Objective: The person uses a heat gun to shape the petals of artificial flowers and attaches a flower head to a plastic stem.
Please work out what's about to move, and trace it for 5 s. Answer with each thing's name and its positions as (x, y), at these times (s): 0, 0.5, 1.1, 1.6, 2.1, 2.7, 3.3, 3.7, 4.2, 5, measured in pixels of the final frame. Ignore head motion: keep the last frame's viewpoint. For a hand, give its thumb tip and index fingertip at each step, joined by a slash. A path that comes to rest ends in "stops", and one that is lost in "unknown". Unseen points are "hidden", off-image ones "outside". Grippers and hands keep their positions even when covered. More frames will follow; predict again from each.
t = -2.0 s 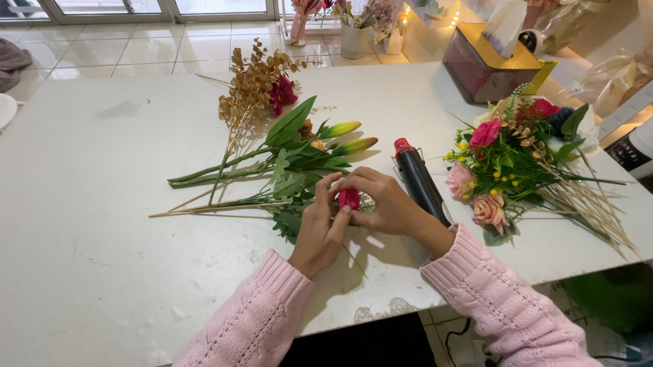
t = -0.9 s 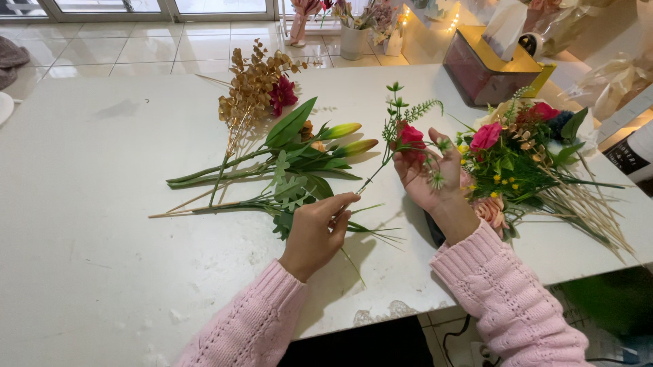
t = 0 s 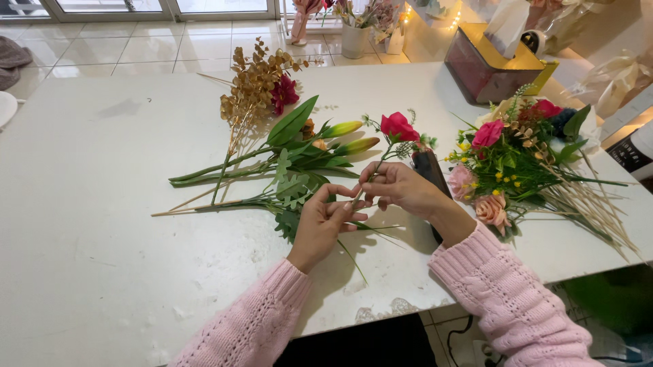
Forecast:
red rose stem with green sprigs: (393, 138) (376, 107) (329, 189) (380, 224) (502, 135) (526, 118) (520, 111) stops
black heat gun with red nozzle: (431, 178) (431, 178) (431, 178) (431, 178) (431, 178) (431, 178) (431, 178) (431, 178) (401, 203) (407, 209)
left hand: (350, 206)/(354, 195) (341, 188)/(342, 183) (296, 179)/(325, 171) (351, 208)/(345, 184) (338, 196)/(341, 189) (341, 192)/(340, 191) (340, 206)/(344, 193) (350, 222)/(352, 197) (347, 216)/(351, 196) (273, 176)/(276, 157)
right hand: (362, 187)/(358, 183) (387, 148)/(375, 150) (385, 230)/(374, 227) (439, 280)/(427, 268) (524, 207)/(523, 183) (573, 152)/(567, 142) (539, 153)/(548, 133) (440, 203)/(451, 182) (392, 225)/(396, 181) (414, 255)/(400, 183)

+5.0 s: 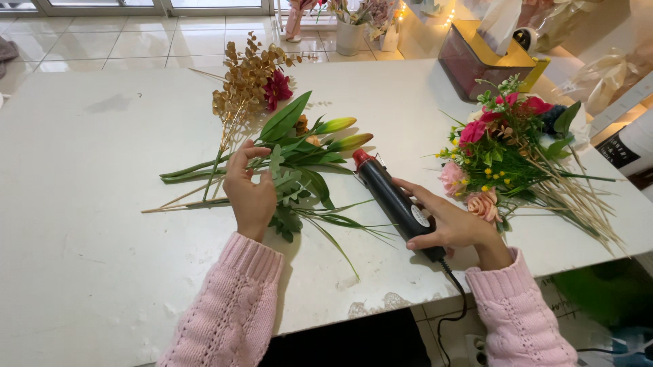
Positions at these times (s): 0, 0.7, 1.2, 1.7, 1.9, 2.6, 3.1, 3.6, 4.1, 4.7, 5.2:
black heat gun with red nozzle: (396, 203) (401, 200) (399, 192) (404, 191) (402, 190) (405, 191) (422, 205) (439, 162) (434, 155) (403, 182) (433, 154)
gold eucalyptus spray: (242, 91) (242, 91) (242, 91) (242, 91) (244, 89) (272, 64) (356, 143) (353, 141) (341, 130) stops
yellow-green lily bud stem: (273, 138) (273, 138) (273, 138) (273, 138) (273, 138) (273, 138) (273, 138) (273, 138) (246, 128) (286, 118) (302, 161)
left hand: (266, 172)/(268, 153) (231, 154)/(232, 142) (274, 163)/(272, 153) (237, 160)/(228, 136) (228, 161)/(217, 143) (230, 143)/(231, 132) (264, 167)/(272, 162) (269, 165)/(264, 165) (260, 164)/(240, 149) (255, 144)/(263, 136) (275, 148)/(269, 159)
right hand: (406, 251)/(393, 179) (421, 233)/(404, 182) (436, 231)/(402, 176) (432, 230)/(403, 177) (431, 229)/(403, 176) (431, 229)/(405, 175) (419, 220)/(409, 177) (435, 196)/(447, 147) (443, 212)/(446, 145) (418, 227)/(408, 163) (425, 210)/(446, 143)

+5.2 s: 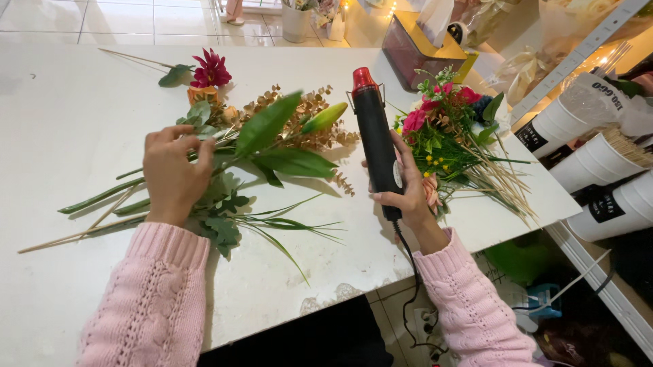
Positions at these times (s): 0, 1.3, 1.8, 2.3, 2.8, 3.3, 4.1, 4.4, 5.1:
black heat gun with red nozzle: (377, 143) (362, 159) (350, 187) (348, 191) (340, 213) (341, 198) (340, 204) (343, 194) (337, 206)
peach rose stem with two blooms: (212, 104) (291, 161) (258, 199) (271, 194) (249, 185) stops
left hand: (210, 139)/(204, 151) (226, 149)/(236, 140) (202, 165)/(197, 159) (299, 203)/(260, 181) (248, 167)/(256, 161) (247, 149)/(251, 157) (245, 143)/(252, 159) (255, 157)/(249, 154) (260, 172)/(251, 160)
right hand: (372, 200)/(390, 132) (382, 213)/(373, 148) (403, 241)/(360, 177) (409, 252)/(359, 180) (409, 250)/(357, 191) (400, 245)/(354, 184) (394, 255)/(354, 192) (396, 251)/(356, 185) (391, 248)/(349, 189)

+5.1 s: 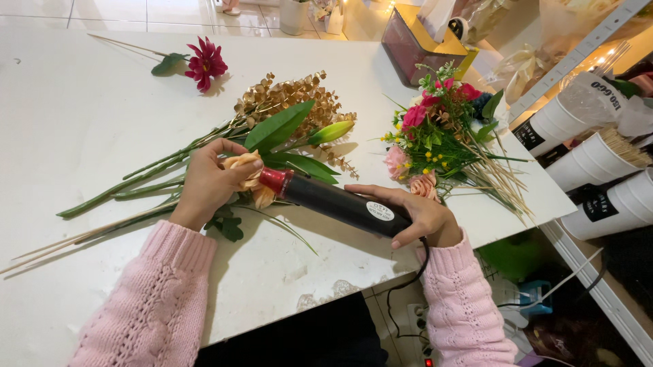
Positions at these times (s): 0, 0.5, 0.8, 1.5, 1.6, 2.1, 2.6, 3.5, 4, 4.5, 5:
black heat gun with red nozzle: (336, 202) (341, 191) (340, 193) (337, 199) (338, 200) (336, 199) (337, 194) stops
peach rose stem with two blooms: (250, 177) (251, 169) (250, 168) (251, 169) (251, 168) (251, 167) (253, 168) (254, 168) (253, 164) stops
left hand: (257, 166)/(248, 153) (253, 185)/(248, 145) (235, 156)/(239, 142) (231, 135)/(240, 144) (232, 136)/(241, 145) (237, 141)/(241, 145) (247, 142)/(244, 143) (251, 172)/(241, 145) (259, 168)/(236, 139) (247, 170)/(236, 137) (258, 176)/(239, 136)
right hand: (390, 245)/(348, 184) (395, 241)/(356, 173) (394, 240)/(355, 175) (390, 240)/(352, 181) (391, 240)/(352, 181) (391, 242)/(351, 181) (393, 246)/(356, 180) (392, 248)/(353, 177) (395, 241)/(355, 172) (395, 236)/(353, 174) (392, 235)/(354, 177)

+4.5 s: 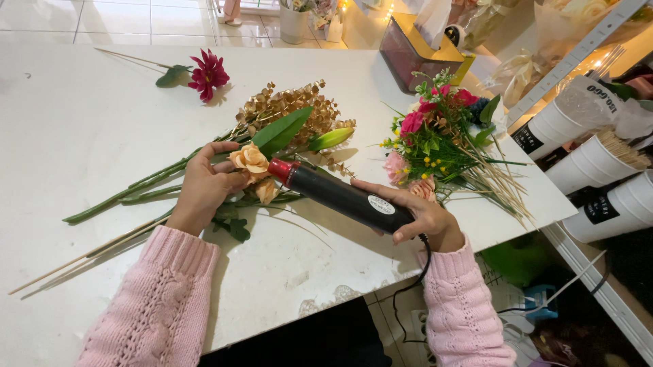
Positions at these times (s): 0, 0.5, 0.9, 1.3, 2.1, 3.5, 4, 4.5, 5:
black heat gun with red nozzle: (341, 196) (338, 198) (338, 194) (337, 197) (338, 198) (342, 194) (329, 205) (340, 204) (340, 204)
peach rose stem with two blooms: (254, 169) (254, 168) (253, 170) (250, 170) (251, 172) (252, 178) (255, 199) (274, 195) (274, 197)
left hand: (249, 177)/(238, 146) (259, 184)/(241, 144) (250, 174)/(240, 146) (235, 176)/(242, 149) (250, 182)/(243, 146) (247, 179)/(240, 150) (255, 172)/(253, 172) (258, 148)/(260, 149) (280, 184)/(284, 185)
right hand: (394, 240)/(352, 180) (392, 239)/(353, 183) (388, 240)/(354, 181) (389, 246)/(353, 181) (390, 245)/(355, 180) (387, 243)/(355, 180) (333, 247)/(311, 196) (267, 215)/(258, 197) (270, 210)/(278, 196)

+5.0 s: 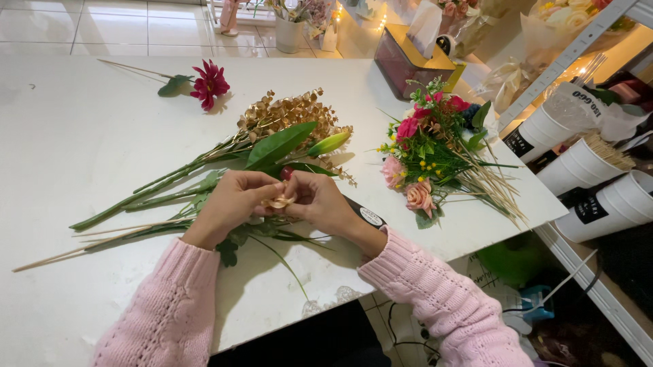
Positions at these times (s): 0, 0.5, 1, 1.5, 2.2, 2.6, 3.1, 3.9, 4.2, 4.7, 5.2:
black heat gun with red nozzle: (347, 206) (347, 206) (343, 208) (355, 225) (352, 244) (357, 240) (351, 244) (355, 231) (361, 228) (334, 200) (345, 212)
peach rose stem with two blooms: (276, 201) (280, 195) (268, 182) (267, 183) (265, 182) (272, 185) (272, 187) (271, 189) (270, 188) (274, 188) (276, 200)
left hand: (283, 188)/(286, 189) (281, 169)/(276, 179) (259, 171)/(254, 164) (279, 193)/(264, 170) (251, 156)/(256, 171) (252, 157)/(261, 171) (269, 165)/(265, 174) (273, 177)/(267, 175) (266, 172)/(265, 171) (265, 167)/(267, 172) (283, 210)/(278, 176)
right hand: (273, 213)/(280, 199) (334, 204)/(337, 184) (364, 242)/(360, 219) (404, 293)/(371, 233) (401, 296)/(374, 237) (405, 290)/(379, 249) (401, 294)/(374, 252) (403, 282)/(377, 239) (409, 284)/(378, 236) (374, 247)/(347, 214) (283, 202)/(276, 182)

